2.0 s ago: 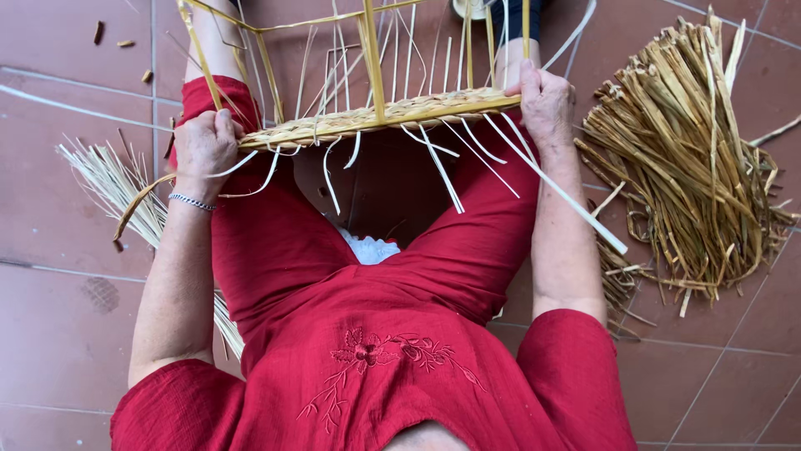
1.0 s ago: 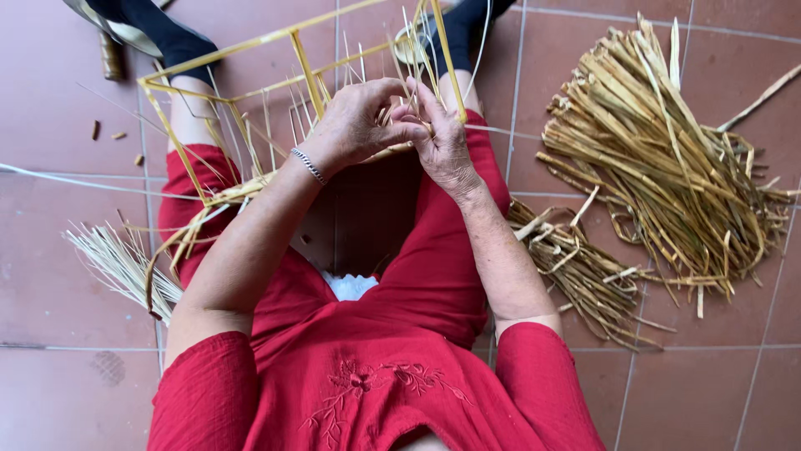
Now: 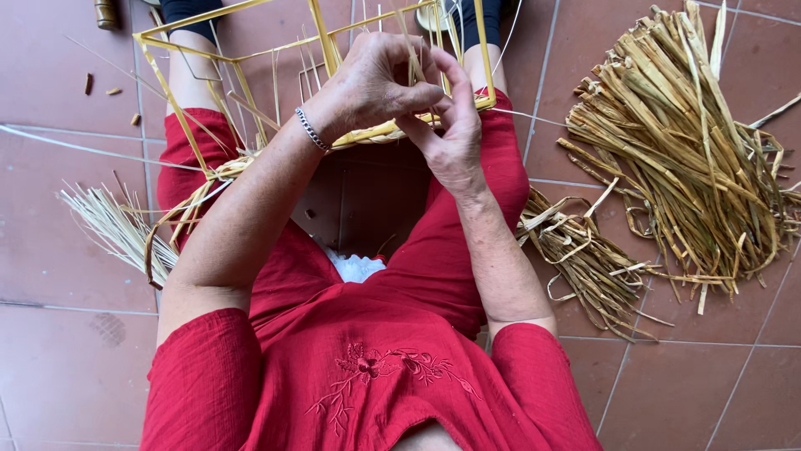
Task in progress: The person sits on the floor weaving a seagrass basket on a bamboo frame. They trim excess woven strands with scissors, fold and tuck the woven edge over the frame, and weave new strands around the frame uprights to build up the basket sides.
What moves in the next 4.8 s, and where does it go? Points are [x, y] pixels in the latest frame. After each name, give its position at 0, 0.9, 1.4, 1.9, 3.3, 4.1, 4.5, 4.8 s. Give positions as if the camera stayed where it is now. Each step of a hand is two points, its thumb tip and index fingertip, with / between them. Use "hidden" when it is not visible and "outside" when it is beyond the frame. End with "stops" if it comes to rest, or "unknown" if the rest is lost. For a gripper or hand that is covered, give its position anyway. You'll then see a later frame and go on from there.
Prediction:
partly woven seagrass basket on yellow frame: [319, 94] [335, 107] [335, 106] [334, 105] [360, 90] [326, 92] stops
left hand: [436, 93]/[424, 85] [399, 147]/[397, 140] [378, 171]/[389, 129] [424, 122]/[428, 112] unknown
right hand: [401, 120]/[438, 57] [424, 135]/[427, 131] [434, 128]/[441, 132] [436, 120]/[442, 125] [482, 95]/[502, 65] [458, 86]/[465, 89] [471, 115]/[483, 100] [359, 176]/[356, 129]

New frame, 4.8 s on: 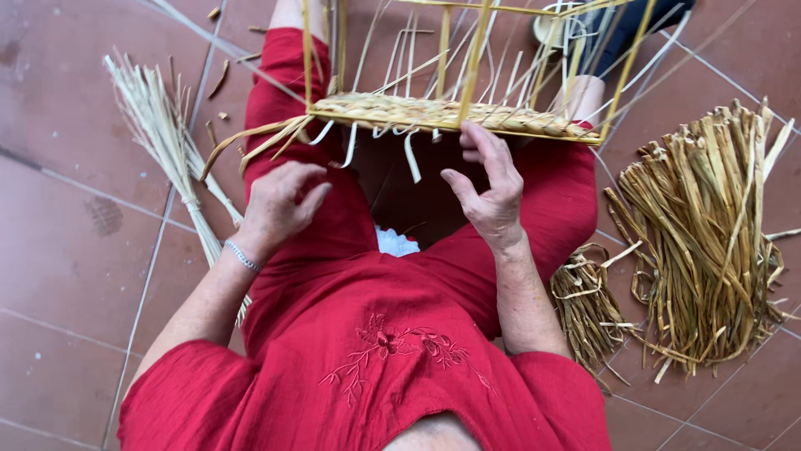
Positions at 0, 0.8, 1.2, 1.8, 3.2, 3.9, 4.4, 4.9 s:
partly woven seagrass basket on yellow frame: [457, 88] [459, 78] [461, 70] [461, 80] [465, 77] [469, 79] [475, 81] [468, 81]
left hand: [329, 188]/[322, 170] [386, 163]/[393, 124] [369, 196]/[405, 171] [355, 96]/[358, 93] [353, 131]/[348, 126] [403, 112]/[404, 108] [392, 41]/[387, 45] [329, 7]/outside
right hand: [447, 173]/[471, 130] [387, 153]/[383, 119] [358, 181]/[368, 119] [382, 137]/[389, 122] [411, 123]/[416, 130] [408, 128]/[416, 127] [455, 129]/[470, 93] [455, 148]/[471, 115]

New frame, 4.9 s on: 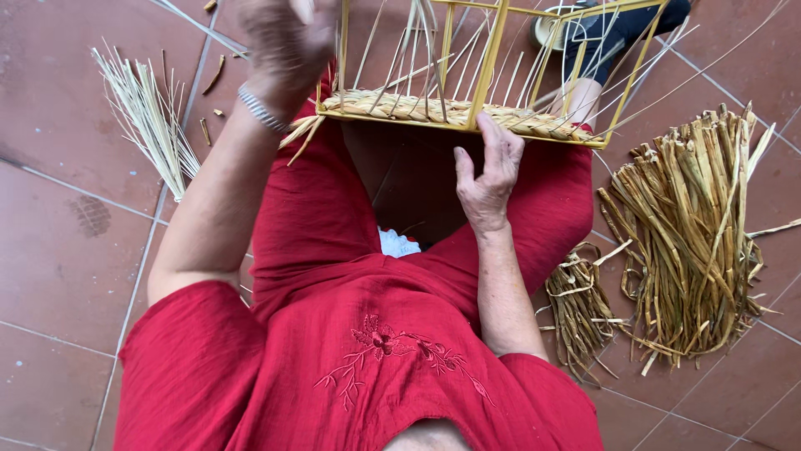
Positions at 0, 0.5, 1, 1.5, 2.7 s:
partly woven seagrass basket on yellow frame: [476, 85] [469, 87] [468, 92] [467, 89] [435, 50]
left hand: [339, 9]/outside [363, 120]/[364, 104] [360, 113]/[361, 97] [343, 166]/[354, 148] [355, 128]/[324, 90]
right hand: [460, 151]/[479, 120] [422, 134]/[421, 115] [416, 121]/[420, 114] [568, 179]/[585, 168] [589, 93]/[597, 80]

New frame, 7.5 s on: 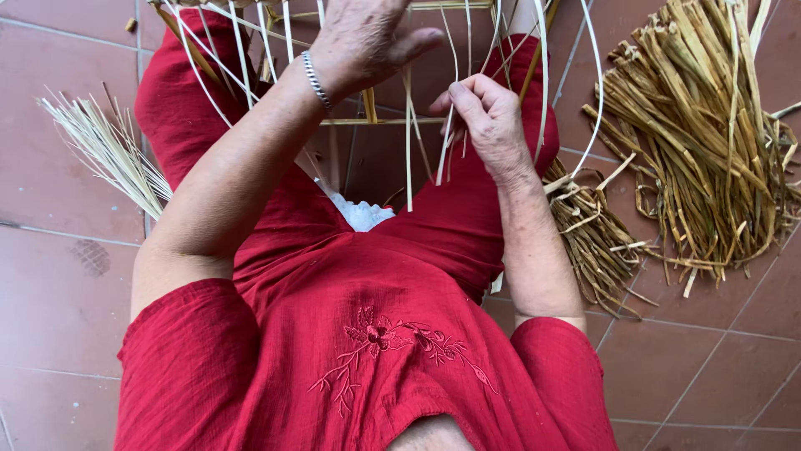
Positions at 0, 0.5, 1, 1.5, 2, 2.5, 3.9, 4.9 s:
partly woven seagrass basket on yellow frame: [357, 31] [359, 35] [372, 26] outside outside outside outside outside
right hand: [454, 85]/[446, 98] [446, 90]/[452, 91] [465, 165]/[466, 163] [601, 133]/[571, 144] [346, 96]/[338, 70] [320, 89]/[321, 82] outside outside

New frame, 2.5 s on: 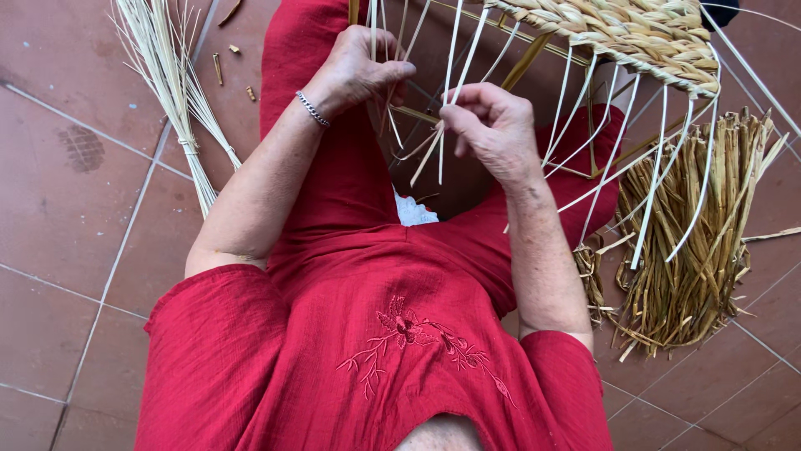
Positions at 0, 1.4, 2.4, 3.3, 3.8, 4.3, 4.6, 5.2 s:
partly woven seagrass basket on yellow frame: [551, 44] [532, 15] outside outside [508, 86] [482, 64] [473, 85] [460, 113]
left hand: [411, 65]/[402, 72] [324, 14]/[322, 18] outside outside [342, 1]/outside [343, 12]/[374, 14] [315, 59]/[356, 65] [463, 181]/[484, 157]
right hand: [452, 109]/[450, 101] [768, 24]/[764, 15] outside outside [627, 222]/[634, 195] [610, 150]/[599, 130] [594, 150]/[591, 139] [566, 199]/[593, 189]

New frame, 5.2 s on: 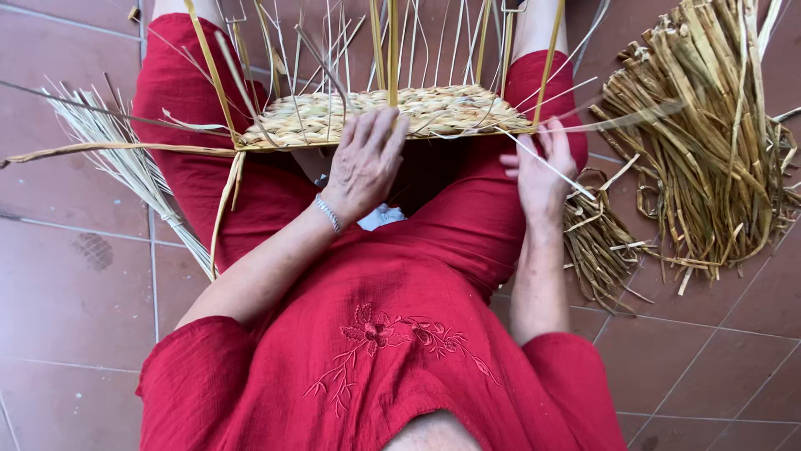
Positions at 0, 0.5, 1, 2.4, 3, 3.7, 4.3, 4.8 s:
partly woven seagrass basket on yellow frame: [382, 94] [383, 97] [383, 97] [380, 99] [375, 104] [374, 103] stops
left hand: [398, 160]/[405, 129] [402, 163]/[414, 140] [404, 167]/[413, 147] [419, 150]/[415, 140] [405, 143]/[409, 103] [431, 171]/[442, 143] [437, 148]/[440, 140] [440, 129]/[436, 123]
right hand: [526, 138]/[554, 118] [416, 167]/[426, 136] [412, 166]/[407, 176] [415, 49]/[405, 57] [433, 201]/[435, 190] [471, 155]/[483, 126] [462, 148]/[474, 132] [456, 133]/[457, 119]

